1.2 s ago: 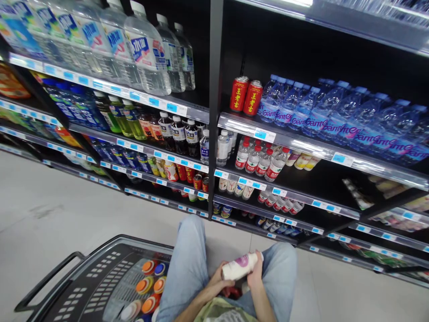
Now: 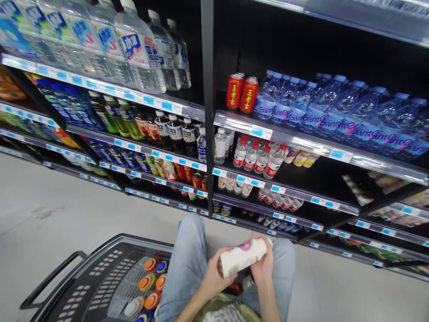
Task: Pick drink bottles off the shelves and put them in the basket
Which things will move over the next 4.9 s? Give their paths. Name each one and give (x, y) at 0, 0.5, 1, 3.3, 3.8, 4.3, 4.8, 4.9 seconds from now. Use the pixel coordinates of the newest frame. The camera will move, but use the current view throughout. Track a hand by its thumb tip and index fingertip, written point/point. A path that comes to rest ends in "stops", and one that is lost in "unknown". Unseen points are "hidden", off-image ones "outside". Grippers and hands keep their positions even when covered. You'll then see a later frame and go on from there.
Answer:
white bottle with purple label: (243, 257) (249, 260) (251, 264) (254, 274) (254, 270) (252, 272) (249, 269) (249, 269)
left hand: (232, 276)/(230, 251) (233, 279)/(233, 258) (237, 282)/(236, 258) (244, 315)/(242, 267) (234, 301)/(236, 260) unknown
right hand: (264, 239)/(260, 239) (276, 245)/(273, 244) (276, 240)/(276, 241) (279, 233)/(279, 241) (277, 231)/(277, 237) stops

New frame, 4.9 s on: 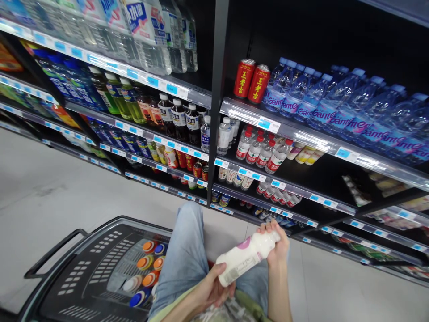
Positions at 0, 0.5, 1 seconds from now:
left hand: (224, 260)/(240, 279) (231, 283)/(238, 257) (233, 282)/(235, 255)
right hand: (274, 224)/(274, 232) (273, 222)/(267, 221) (255, 230)/(255, 222)

